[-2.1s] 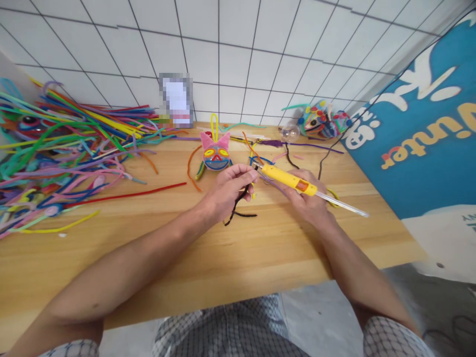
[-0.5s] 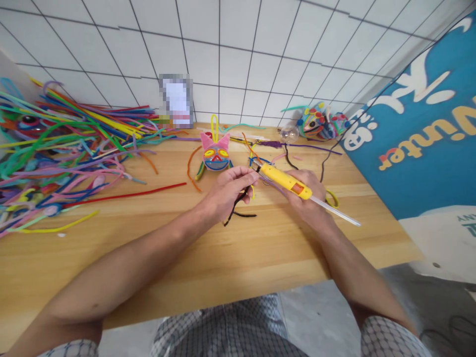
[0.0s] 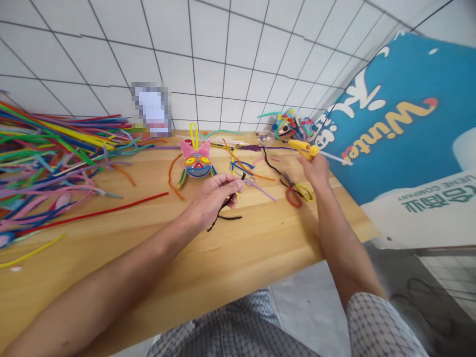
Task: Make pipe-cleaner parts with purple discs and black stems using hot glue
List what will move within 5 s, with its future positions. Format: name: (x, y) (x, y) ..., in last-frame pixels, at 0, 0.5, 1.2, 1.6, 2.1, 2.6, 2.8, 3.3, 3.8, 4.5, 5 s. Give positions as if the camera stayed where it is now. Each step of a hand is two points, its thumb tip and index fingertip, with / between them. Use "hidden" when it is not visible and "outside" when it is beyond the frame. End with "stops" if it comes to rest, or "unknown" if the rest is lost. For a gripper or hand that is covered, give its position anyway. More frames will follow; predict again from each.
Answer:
yellow hot glue gun: (305, 149) (303, 161) stops
long black pipe cleaner: (225, 203) (233, 197) (220, 198) (204, 202) (186, 232) (190, 235) (192, 235) (183, 240) stops
left hand: (248, 184)/(240, 188) (247, 185)/(242, 189) (221, 201)/(219, 207) (208, 206)/(204, 211) (209, 222)/(203, 229) (212, 225)/(203, 229) (213, 223)/(206, 228) (211, 216)/(205, 223) stops
right hand: (298, 157)/(301, 159) (301, 169)/(307, 171) (227, 187)/(230, 197) (204, 199)/(211, 198) (209, 200)/(218, 202) (216, 204)/(218, 202) (214, 201)/(217, 201) (211, 202)/(211, 199) (212, 194)/(219, 203) (207, 205)/(215, 208) (208, 204)/(217, 210)

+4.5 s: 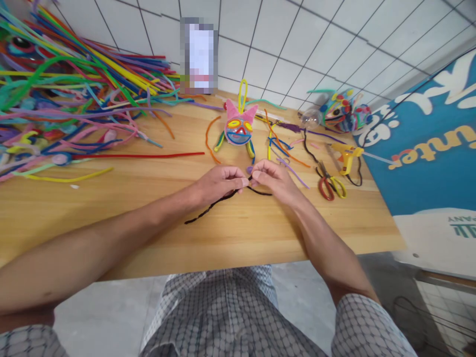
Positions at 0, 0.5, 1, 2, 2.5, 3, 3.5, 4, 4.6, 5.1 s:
long black pipe cleaner: (222, 199) (221, 199) (221, 199) (220, 199) (222, 199) (230, 192) (234, 195) (237, 194) (244, 188) (249, 189)
left hand: (249, 184)/(241, 190) (248, 184)/(240, 190) (247, 183)/(240, 190) (245, 178)/(240, 186) (249, 179)/(244, 189) (245, 177)/(238, 186) (243, 189)/(242, 190) (246, 187)/(244, 190) (250, 185)/(245, 194) (253, 199)/(245, 204)
right hand: (250, 171)/(253, 177) (249, 171)/(253, 180) (251, 170)/(249, 172) (254, 166)/(253, 165) (250, 169)/(251, 176) (254, 163)/(256, 173) (255, 163)/(257, 171) (249, 168)/(252, 175) (259, 160)/(257, 168) (256, 161)/(255, 169)

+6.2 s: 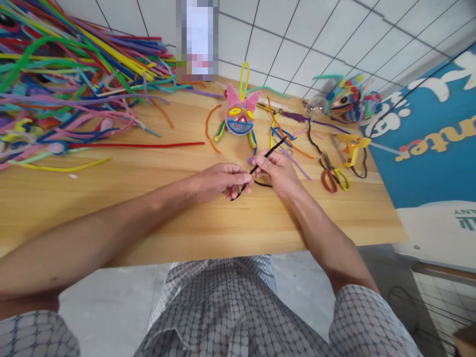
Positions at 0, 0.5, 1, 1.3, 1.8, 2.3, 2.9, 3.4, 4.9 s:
long black pipe cleaner: (256, 168) (256, 159) (261, 155) (256, 159) (250, 158) (249, 157) (252, 159) (255, 161) (258, 157)
left hand: (256, 182)/(249, 186) (254, 179)/(247, 182) (253, 177)/(245, 178) (254, 176)/(249, 177) (253, 170)/(244, 175) (252, 169)/(245, 174) (253, 172)/(244, 177) (252, 175)/(244, 183) (240, 164)/(234, 171)
right hand: (255, 158)/(254, 164) (251, 163)/(253, 168) (255, 158)/(256, 165) (251, 163)/(250, 166) (255, 156)/(256, 163) (271, 142)/(276, 164) (314, 131)/(313, 133) (258, 155)/(254, 162) (271, 151)/(272, 153)

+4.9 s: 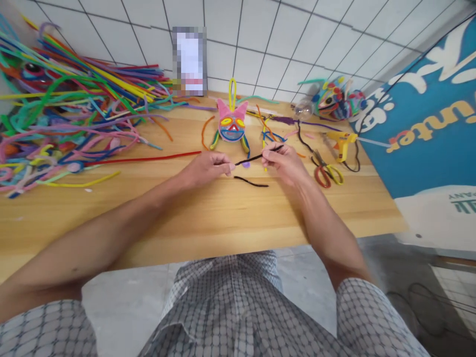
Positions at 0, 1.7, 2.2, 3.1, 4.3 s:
long black pipe cleaner: (249, 160) hidden (251, 177) (297, 138) (297, 138)
short black pipe cleaner: (251, 182) (251, 182) (251, 182) (242, 183) (242, 177)
right hand: (260, 153)/(262, 155) (231, 182)/(223, 182) (275, 176)/(272, 179) (248, 185)/(248, 183) (248, 172)/(249, 175)

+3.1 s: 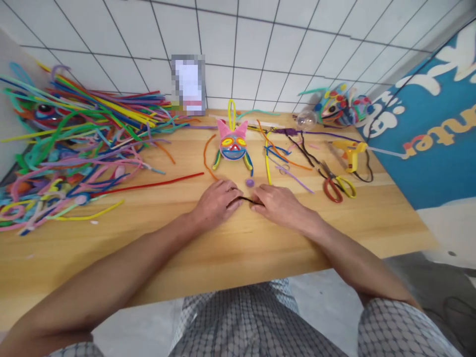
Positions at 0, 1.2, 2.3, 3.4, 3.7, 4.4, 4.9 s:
short black pipe cleaner: (247, 199) (247, 194) (253, 191) (254, 178) stops
left hand: (241, 199)/(243, 198) (240, 198)/(244, 195) (238, 186)/(241, 183) (222, 166)/(228, 180) (172, 123)/(177, 122) (174, 132)/(175, 125) (160, 120)/(163, 119)
right hand: (253, 205)/(253, 202) (253, 192)/(253, 195) (259, 191)/(251, 186) (265, 178)/(259, 177) (265, 178)/(259, 178) (257, 191)/(248, 191) (240, 213)/(238, 216)

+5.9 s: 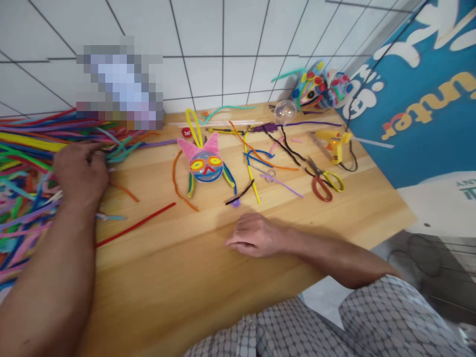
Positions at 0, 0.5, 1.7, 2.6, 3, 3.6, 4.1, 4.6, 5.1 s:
short black pipe cleaner: (241, 194) (241, 194) (231, 209) (225, 202) stops
light purple pipe cleaner: (284, 184) (284, 184) (284, 184) (284, 184) (275, 180) (250, 208) (225, 240) (230, 224) (204, 249)
small purple coiled disc: (236, 202) (236, 202) (236, 202) (228, 225) stops
left hand: (106, 155)/(112, 142) (109, 152)/(108, 145) (162, 187)/(163, 190) (238, 250)/(234, 224) (244, 255)/(232, 223) (243, 256)/(235, 226) (217, 246)/(218, 247) (200, 233)/(200, 240) (202, 238)/(203, 243)
right hand: (229, 246)/(227, 246) (233, 227)/(238, 230) (233, 213)/(233, 212) (267, 176)/(265, 176) (277, 179)/(280, 178) (260, 202)/(253, 202) (234, 221)/(231, 220) (259, 203)/(264, 205) (213, 230)/(213, 226)

